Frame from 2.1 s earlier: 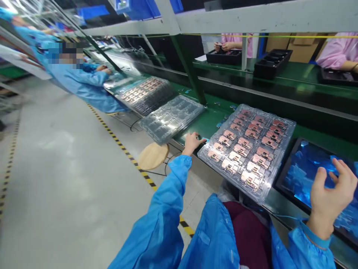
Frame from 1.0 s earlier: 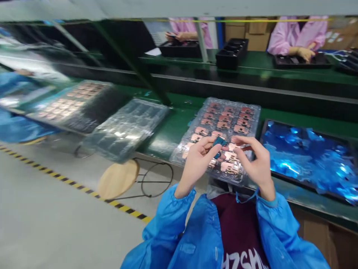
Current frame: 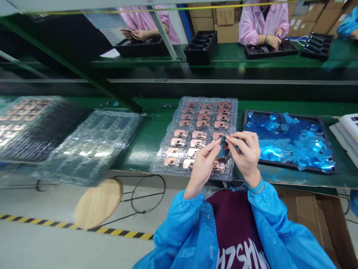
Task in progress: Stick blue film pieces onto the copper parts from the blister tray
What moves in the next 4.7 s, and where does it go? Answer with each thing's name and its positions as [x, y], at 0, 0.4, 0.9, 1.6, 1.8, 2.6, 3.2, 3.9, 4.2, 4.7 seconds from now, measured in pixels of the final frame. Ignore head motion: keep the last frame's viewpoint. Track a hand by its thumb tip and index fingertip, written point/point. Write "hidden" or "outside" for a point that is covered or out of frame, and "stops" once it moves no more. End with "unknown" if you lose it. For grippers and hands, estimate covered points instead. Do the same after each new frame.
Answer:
copper foil piece with blue backing: [223, 147] [217, 139] [212, 136] [221, 140] [193, 138] [173, 159] hidden hidden hidden hidden
copper foil piece with blue backing: hidden hidden hidden hidden hidden hidden hidden [186, 102] [180, 85] [226, 128]
blue backing film: hidden [218, 147] [261, 138] hidden hidden hidden hidden hidden hidden hidden
left hand: [220, 145]/[223, 139] [216, 138]/[220, 135] [208, 133]/[206, 130] [219, 134]/[214, 135] [190, 132]/[185, 131] [174, 158]/[180, 154] [212, 97]/[214, 96] [191, 106]/[188, 103] [190, 83]/[184, 84] [227, 127]/[225, 124]
right hand: [229, 141]/[224, 139] [225, 152]/[218, 153] [257, 133]/[256, 133] [225, 139]/[226, 139] [235, 139]/[230, 140] [241, 136]/[235, 138] [249, 133]/[244, 132] unknown

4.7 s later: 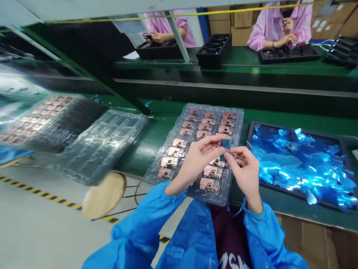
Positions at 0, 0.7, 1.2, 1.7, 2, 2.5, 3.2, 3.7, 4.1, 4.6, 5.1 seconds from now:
copper foil piece with blue backing: [225, 148] [224, 168] [220, 170] [204, 151] [212, 151] [221, 159] [167, 168] hidden hidden hidden hidden
copper foil piece with blue backing: hidden hidden hidden hidden hidden hidden hidden hidden hidden [193, 132] [218, 166]
blue backing film: hidden hidden [220, 174] [267, 174] hidden hidden hidden hidden hidden hidden hidden
left hand: [226, 148]/[226, 142] [221, 168]/[223, 167] [218, 170]/[218, 161] [205, 151]/[201, 152] [213, 148]/[208, 151] [218, 153]/[213, 155] [163, 165]/[168, 166] [170, 112]/[174, 112] unknown
right hand: [224, 153]/[226, 153] [232, 164]/[225, 159] [227, 170]/[220, 170] [263, 161]/[260, 157] [264, 147]/[271, 136] [225, 156]/[225, 157] [233, 159]/[230, 154] [242, 155]/[238, 151] [249, 147]/[246, 146] [220, 150]/[221, 138] [227, 163]/[221, 163]

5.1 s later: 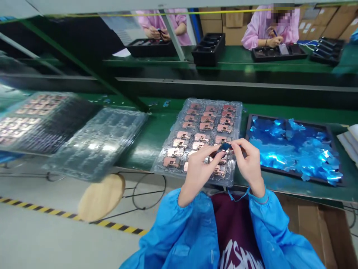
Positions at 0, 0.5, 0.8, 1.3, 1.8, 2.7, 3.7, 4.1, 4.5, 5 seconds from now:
copper foil piece with blue backing: [225, 148] [227, 151] [223, 149] [204, 139] [208, 110] hidden hidden hidden hidden hidden
copper foil piece with blue backing: hidden hidden hidden [250, 109] [250, 109] [259, 109] [262, 132] [259, 138] [249, 129] [234, 124]
blue backing film: hidden [227, 155] [223, 155] [268, 146] hidden hidden hidden hidden hidden hidden
blue backing film: hidden hidden hidden hidden hidden hidden hidden hidden [248, 137] [276, 135]
left hand: [223, 152]/[226, 148] [226, 152]/[226, 146] [222, 151]/[221, 146] [204, 135]/[201, 135] [207, 108]/[210, 108] [258, 111]/[261, 110] [261, 138]/[260, 135] [259, 140]/[258, 138] [247, 131]/[245, 130] [233, 122]/[231, 122]
right hand: [233, 145]/[227, 146] [233, 149]/[227, 149] [231, 154]/[225, 153] [264, 142]/[262, 140] [276, 134]/[289, 125] [273, 133]/[279, 122] [269, 135]/[264, 131] [265, 137]/[261, 135] [257, 144]/[252, 143] [274, 134]/[277, 129]

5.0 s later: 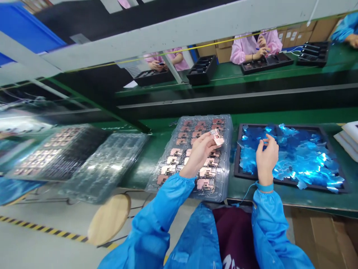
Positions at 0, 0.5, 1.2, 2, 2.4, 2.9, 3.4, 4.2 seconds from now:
copper foil piece with blue backing: [217, 137] [225, 146] [201, 116] hidden hidden hidden hidden hidden
copper foil piece with blue backing: hidden hidden hidden [178, 120] [171, 114] [211, 157] [215, 158] [204, 148]
left hand: [217, 136]/[215, 135] [224, 139]/[220, 144] [204, 115]/[205, 116] [182, 121]/[180, 118] [173, 112]/[172, 114] [212, 158]/[212, 156] [216, 161]/[216, 156] [203, 146]/[201, 147]
right hand: [263, 142]/[265, 136] [231, 144]/[228, 145] [238, 142]/[235, 142] [238, 141]/[238, 140] [234, 140]/[232, 139] [214, 156]/[213, 156] [220, 157]/[214, 152] [252, 146]/[252, 144]

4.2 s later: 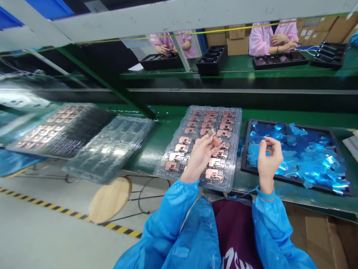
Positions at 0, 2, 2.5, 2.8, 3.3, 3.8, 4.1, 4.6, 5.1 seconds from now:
copper foil piece with blue backing: hidden [151, 90] [166, 97] [168, 94] [162, 93] [158, 97] [194, 147] [206, 170] [223, 167]
right hand: [265, 142]/[264, 140] [246, 131]/[246, 132] [245, 135]/[242, 135] [245, 136]/[242, 135] [245, 138]/[246, 138] [224, 140]/[223, 134] [209, 150]/[210, 144] [223, 154]/[219, 157] [232, 155]/[227, 155]

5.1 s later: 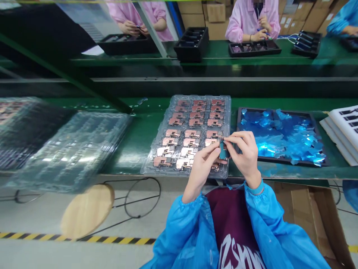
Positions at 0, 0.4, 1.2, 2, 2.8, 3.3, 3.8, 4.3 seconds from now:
copper foil piece with blue backing: [223, 149] [218, 139] [227, 142] [177, 105] hidden hidden hidden hidden
copper foil piece with blue backing: hidden hidden hidden [235, 100] [243, 101] [263, 97] [250, 133] [242, 144]
left hand: [222, 148]/[226, 143] [217, 140]/[218, 138] [228, 136]/[224, 139] [178, 111]/[180, 110] [243, 107]/[241, 102] [263, 101]/[257, 102] [246, 137]/[247, 131] [238, 146]/[242, 138]
right hand: [227, 141]/[222, 141] [231, 151]/[225, 151] [236, 139]/[239, 128] [239, 136]/[234, 137] [255, 130]/[249, 130] [271, 123]/[264, 120] [249, 129]/[246, 127] [244, 136]/[243, 139]

